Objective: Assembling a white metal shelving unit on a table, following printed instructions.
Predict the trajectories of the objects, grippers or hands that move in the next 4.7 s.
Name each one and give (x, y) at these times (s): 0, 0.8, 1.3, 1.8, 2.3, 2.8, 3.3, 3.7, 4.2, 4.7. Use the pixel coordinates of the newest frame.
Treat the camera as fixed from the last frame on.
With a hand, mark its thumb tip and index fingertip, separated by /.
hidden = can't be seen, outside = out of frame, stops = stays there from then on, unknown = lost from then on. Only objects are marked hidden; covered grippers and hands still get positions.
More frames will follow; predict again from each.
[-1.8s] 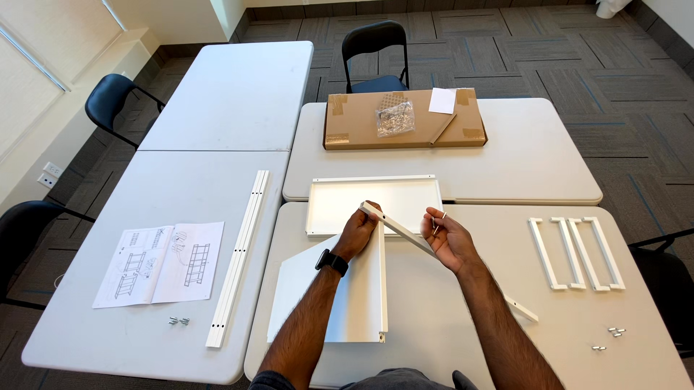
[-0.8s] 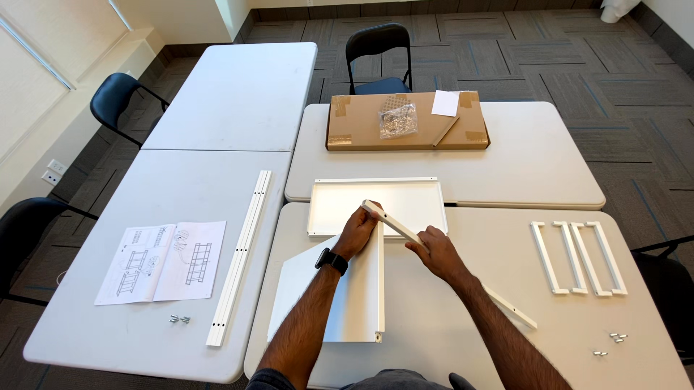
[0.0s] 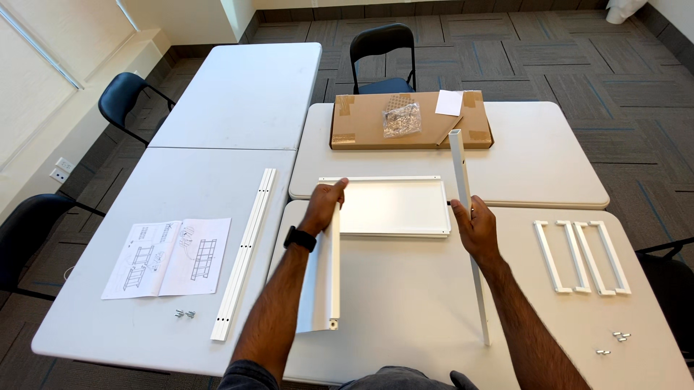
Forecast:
white metal shelf tray: (322, 260) (312, 255) (325, 259) (350, 247) (386, 248) (385, 232) (383, 206) (382, 201) stops
long white metal post: (470, 233) (443, 224) (442, 227) (457, 244) (489, 257) (481, 251) (466, 227) (462, 218) (468, 230) (472, 235)
left hand: (346, 177)/(340, 205) (203, 173)/(227, 199) (191, 195)/(216, 215) (220, 202)/(239, 202) (301, 249)/(299, 241) (300, 239)/(299, 242) (307, 219)/(306, 222) (311, 216)/(310, 219) (311, 220)/(310, 223) (311, 214)/(311, 217)
right hand: (456, 201)/(463, 220) (419, 201)/(419, 217) (418, 216)/(429, 230) (439, 239)/(449, 244) (479, 254)/(487, 261) (473, 246)/(477, 250) (460, 224)/(464, 227) (457, 218)/(461, 219) stops

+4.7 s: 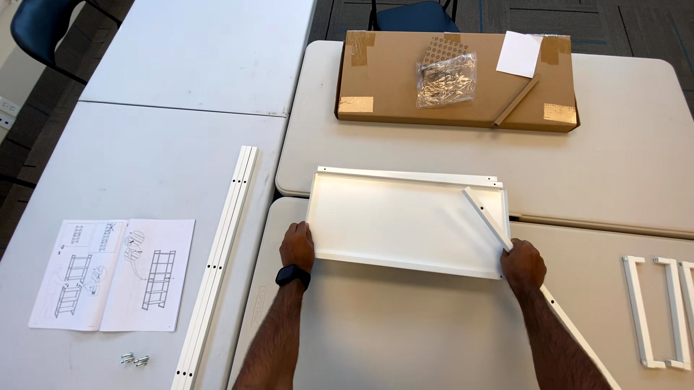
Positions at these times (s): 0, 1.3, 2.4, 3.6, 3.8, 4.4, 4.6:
white metal shelf tray: (408, 222) (408, 218) (406, 216) (421, 210) stops
long white metal post: (531, 275) (539, 277) (533, 307) (247, 371) (341, 376) (248, 337) (213, 343)
left hand: (306, 226)/(305, 226) (310, 221)/(306, 217) (348, 263)/(344, 242) (236, 365)/(260, 328) outside outside outside
right hand: (509, 253)/(511, 247) (509, 244)/(511, 237) (475, 269)/(483, 262) outside/(260, 350) outside outside/(210, 378) outside/(203, 343)

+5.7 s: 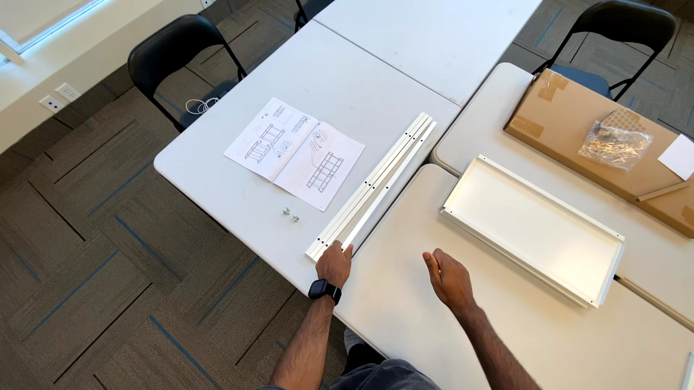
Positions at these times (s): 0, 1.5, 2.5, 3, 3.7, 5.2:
left hand: (349, 244)/(341, 251) (325, 264)/(312, 266) (328, 261)/(320, 265) (329, 261)/(315, 263) (329, 260)/(318, 262) (434, 295)/(428, 274)
right hand: (426, 254)/(436, 270) (431, 272)/(446, 291) (433, 280)/(448, 298) (435, 281)/(450, 300) (435, 283)/(450, 301) (451, 275)/(437, 265)

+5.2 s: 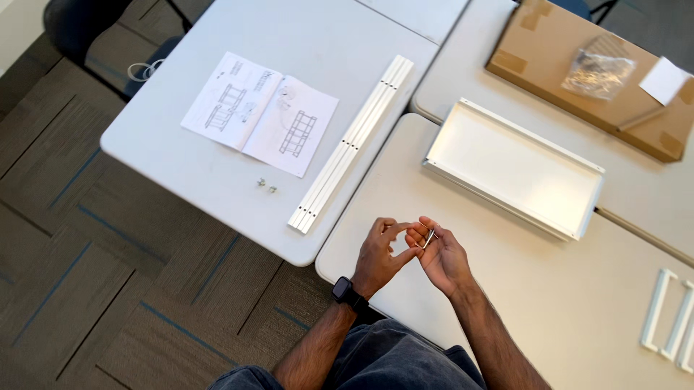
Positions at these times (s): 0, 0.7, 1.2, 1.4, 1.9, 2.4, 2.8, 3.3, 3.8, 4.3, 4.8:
small Allen key: (427, 238) (435, 247) (481, 258) (521, 279) (658, 375) outside outside outside outside stops
silver screw: (429, 233) (447, 254) (542, 320) (578, 347) outside outside outside outside hidden hidden hidden
left hand: (420, 250)/(413, 229) (426, 242)/(424, 248) (469, 257)/(473, 265) (518, 283)/(522, 283) (654, 378)/(648, 389) outside outside outside outside stops
right hand: (436, 227)/(421, 219) (453, 251)/(441, 234) (537, 310)/(535, 302) (589, 343)/(584, 342) outside outside outside outside outside outside outside

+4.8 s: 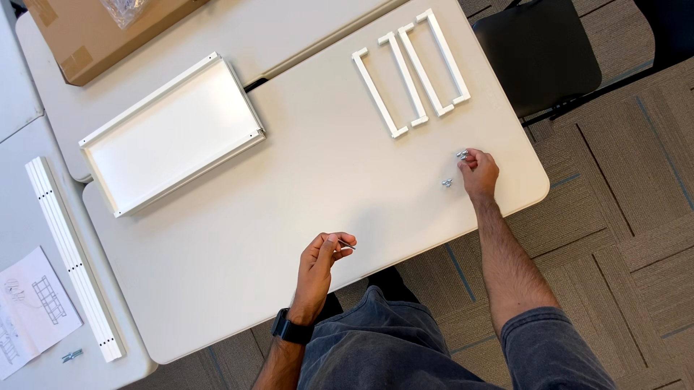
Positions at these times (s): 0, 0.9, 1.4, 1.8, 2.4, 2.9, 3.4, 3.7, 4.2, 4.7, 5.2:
small Allen key: (346, 245) (340, 240) (333, 249) (341, 193) (372, 149) (379, 143) (385, 140) (388, 140) (388, 137) (427, 124) (438, 116)
white U-shaped bracket: (374, 93) (374, 93) (374, 93) (374, 93) (374, 93) (380, 90) (387, 88) (391, 87) stops
left hand: (331, 235)/(339, 253) (325, 232)/(337, 243) (324, 233)/(332, 236) (316, 236)/(315, 226) (302, 237)/(304, 229) (299, 235)/(303, 228) (299, 238)/(302, 229) stops
right hand: (459, 163)/(467, 150) (452, 171)/(455, 160) (339, 242)/(336, 238) (352, 199)/(352, 194) (378, 152)/(380, 150) (384, 148)/(386, 148) (390, 144)/(393, 144) (393, 141)/(395, 141) (394, 138)/(395, 138) (430, 115)/(434, 117) (438, 114)/(441, 116)

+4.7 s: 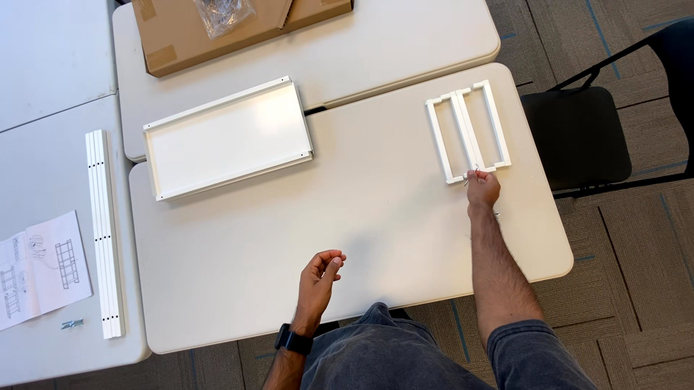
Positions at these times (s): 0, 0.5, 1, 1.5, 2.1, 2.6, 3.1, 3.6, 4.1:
small Allen key: (468, 179) (481, 174) (478, 181) (435, 197) (433, 196) (433, 197) (444, 210) (440, 220) (440, 220)
left hand: (337, 260)/(342, 255) (337, 262)/(342, 256) (339, 262)/(344, 258) (342, 262)/(347, 258) (340, 264)/(345, 260) (340, 266)/(344, 261) (338, 272)/(341, 265) (302, 292)/(306, 283) (194, 353)/(199, 342)
right hand: (471, 171)/(474, 173) (478, 172)/(481, 174) (475, 182)/(479, 186) (441, 202)/(442, 205) (436, 200)/(438, 204) (437, 201)/(439, 204) (442, 217)/(446, 216) (415, 264)/(420, 260) (383, 300)/(388, 294)

